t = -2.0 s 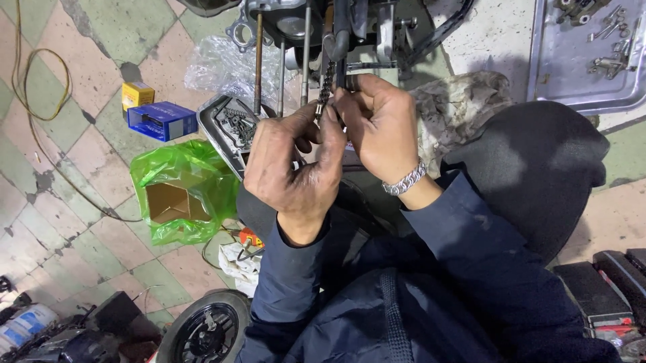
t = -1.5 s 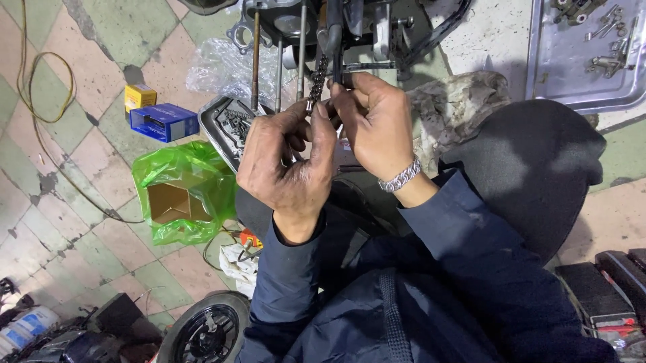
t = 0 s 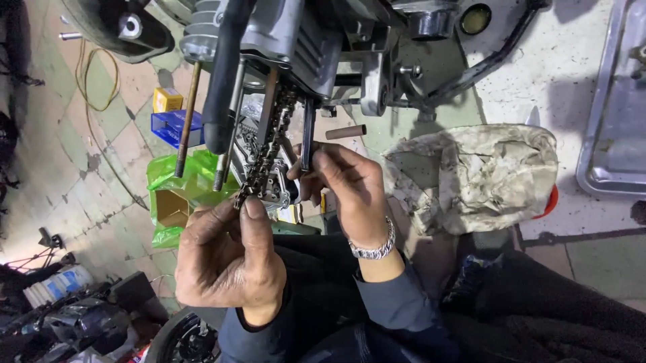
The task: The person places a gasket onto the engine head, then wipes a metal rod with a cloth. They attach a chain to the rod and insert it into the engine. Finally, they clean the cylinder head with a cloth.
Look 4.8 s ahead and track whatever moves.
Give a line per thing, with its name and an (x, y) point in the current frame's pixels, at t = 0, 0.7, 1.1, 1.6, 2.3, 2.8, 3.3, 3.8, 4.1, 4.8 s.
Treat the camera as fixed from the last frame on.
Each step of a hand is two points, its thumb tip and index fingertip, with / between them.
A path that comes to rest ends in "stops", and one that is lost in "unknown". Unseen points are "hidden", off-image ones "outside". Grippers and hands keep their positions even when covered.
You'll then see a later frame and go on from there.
metal timing chain: (271, 149) (268, 149) (288, 145) (282, 136) (287, 129) (303, 130) (309, 134) (291, 148) (292, 148) (272, 152)
black chain guide: (308, 136) (300, 136) (301, 144) (294, 142) (300, 140) (310, 146) (310, 149) (305, 152) (307, 150) (290, 144)
left hand: (246, 202)/(230, 206) (244, 205)/(229, 210) (269, 198)/(256, 200) (283, 174)/(281, 161) (304, 142)/(303, 124) (306, 135)/(304, 120) (307, 134)/(303, 113) (309, 142)/(296, 110) (317, 133)/(307, 104) (306, 131)/(300, 110)
right hand: (318, 158)/(305, 172) (304, 162)/(289, 149) (293, 172)/(287, 156) (278, 180)/(276, 162) (288, 173)/(288, 168) (303, 183)/(308, 180) (300, 189)/(297, 187) (288, 190)/(297, 168) (292, 187)/(296, 159) (276, 186)/(288, 160)

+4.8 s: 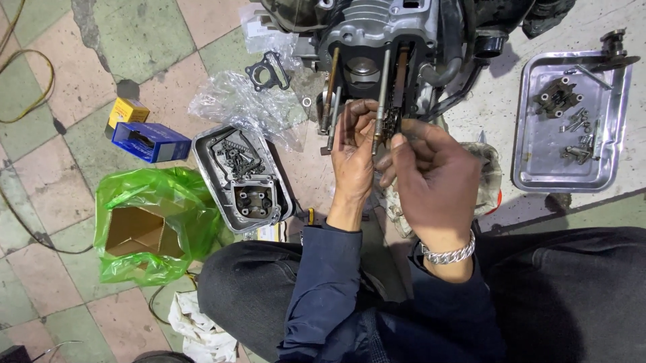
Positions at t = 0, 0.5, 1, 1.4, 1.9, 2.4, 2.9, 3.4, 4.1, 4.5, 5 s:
metal timing chain: (392, 119) (391, 117) (389, 123) (391, 122) (392, 118) (391, 115) (391, 115) (396, 104) (390, 118) (384, 123) (388, 125)
black head gasket: (365, 48) (365, 53) (363, 60) (360, 67) (361, 69) (361, 79) (367, 78) (394, 86) hidden hidden hidden
black chain guide: (399, 116) (398, 113) (397, 119) (398, 122) (392, 135) (390, 137) (390, 137) (392, 127) (393, 134) (383, 136) (384, 140)
left hand: (376, 120)/(369, 104) (379, 122)/(370, 106) (378, 122)/(365, 105) (376, 126)/(363, 111) (374, 124)/(362, 107) (314, 122)/(315, 91) (400, 168)/(379, 143) (400, 148)/(383, 139) (395, 152)/(386, 162) (393, 156)/(379, 162) (398, 155)/(385, 163)
right hand: (405, 142)/(404, 126) (397, 127)/(393, 125) (394, 143)/(393, 139) (397, 138)/(396, 137) (396, 140)/(392, 139) (416, 122)/(412, 110) (405, 117)/(412, 107) (396, 140)/(405, 129) (395, 120)/(390, 121) (392, 126)/(385, 132) (387, 135)/(399, 147)

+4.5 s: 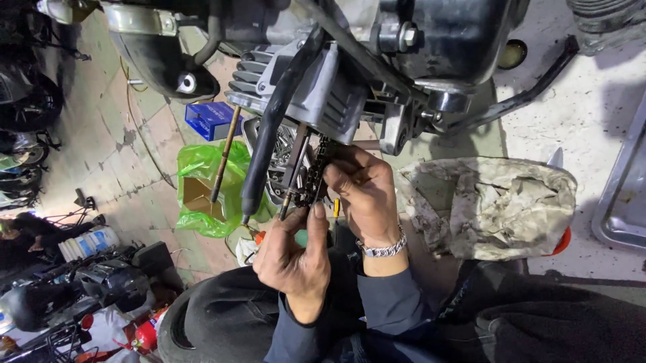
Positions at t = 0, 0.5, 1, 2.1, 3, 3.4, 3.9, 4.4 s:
metal timing chain: (316, 169) (317, 174) (310, 173) (301, 183) (291, 173) (291, 176) (290, 187) (281, 205)
black head gasket: hidden hidden hidden (296, 147) (297, 145) (295, 144) (280, 134) (277, 136)
black chain guide: (323, 179) (323, 184) (313, 193) (321, 178) stops
left hand: (317, 209)/(305, 212) (318, 212)/(308, 215) (292, 231)/(263, 231) (301, 230)/(271, 209) (284, 214)/(272, 205) (284, 216)/(272, 205) (283, 219)/(274, 204) (276, 229)/(266, 213)
right hand: (328, 172)/(329, 174) (322, 182)/(341, 192) (319, 179)/(329, 192) (319, 182)/(324, 150) (333, 161)/(333, 149) (333, 157)/(341, 160) (325, 152)/(338, 196) (332, 153)/(351, 200)

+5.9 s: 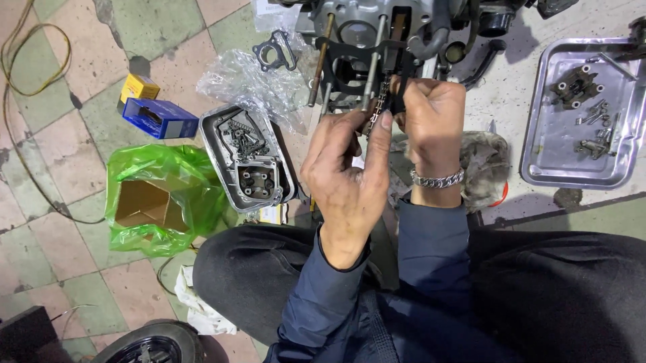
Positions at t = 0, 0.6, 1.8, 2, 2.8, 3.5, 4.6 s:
black head gasket: (356, 51) (361, 51) (361, 48) (359, 51) (361, 23) stops
left hand: (387, 113)/(374, 109) (384, 114)/(368, 103) (379, 112)/(366, 100) (379, 112)/(366, 102) (390, 142)/(372, 119) (347, 143)/(340, 139) (353, 136)/(347, 129)
right hand: (397, 84)/(394, 106) (401, 76)/(401, 97) (403, 71)/(408, 95) (398, 69)/(402, 96) (425, 94)/(422, 80) (393, 104)/(385, 121) (402, 80)/(386, 89)

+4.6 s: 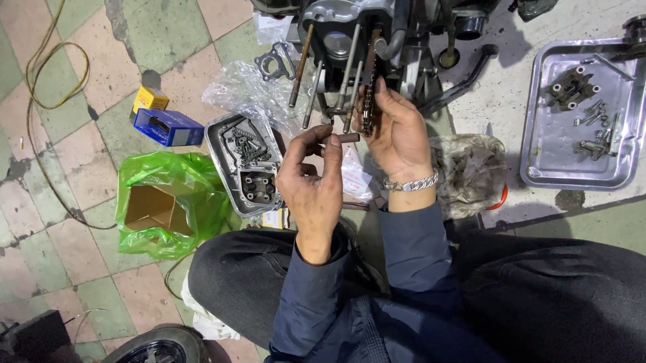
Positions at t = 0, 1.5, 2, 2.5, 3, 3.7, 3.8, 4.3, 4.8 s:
aluminium cylinder head: (259, 188) (259, 188) (259, 188) (259, 188) (251, 184) (237, 184) (234, 188) (303, 202) (289, 208)
black rubber hose: (398, 30) (398, 30) (411, 12) hidden hidden hidden hidden (419, 31) (419, 31)
left hand: (334, 134)/(329, 127) (366, 135)/(365, 130) (316, 62)/(311, 53) (314, 145)/(338, 130) (280, 188)/(227, 188) (267, 186)/(209, 185) (267, 193)/(199, 196) (282, 211)/(274, 194) (281, 232)/(276, 212)
right hand: (382, 81)/(367, 90) (479, 210)/(471, 263) (401, 26)/(415, 52) (351, 171)/(347, 141) (313, 201)/(324, 154) (317, 203)/(317, 187) (307, 193)/(312, 178) (319, 180)/(318, 143) (305, 197)/(304, 161)

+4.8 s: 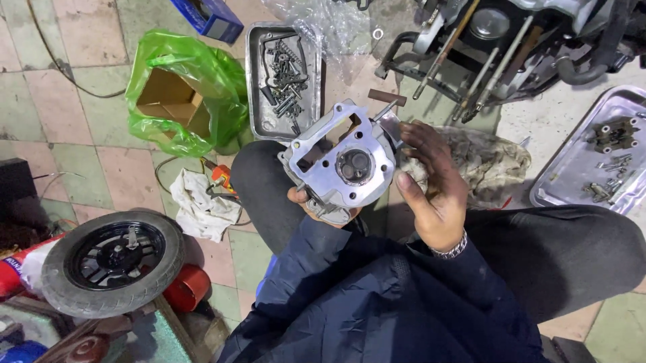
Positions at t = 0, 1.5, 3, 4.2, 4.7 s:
aluminium cylinder head: (341, 161) (347, 180) (364, 198) (370, 126) (375, 133)
left hand: (310, 174)/(308, 152) (304, 209)/(313, 188) (329, 245)/(355, 236) (263, 127)/(263, 122) (263, 129)/(261, 125)
right hand: (399, 175)/(407, 139) (385, 189)/(393, 163) (405, 214)/(402, 167) (379, 137)/(373, 108) (392, 138)/(391, 115)

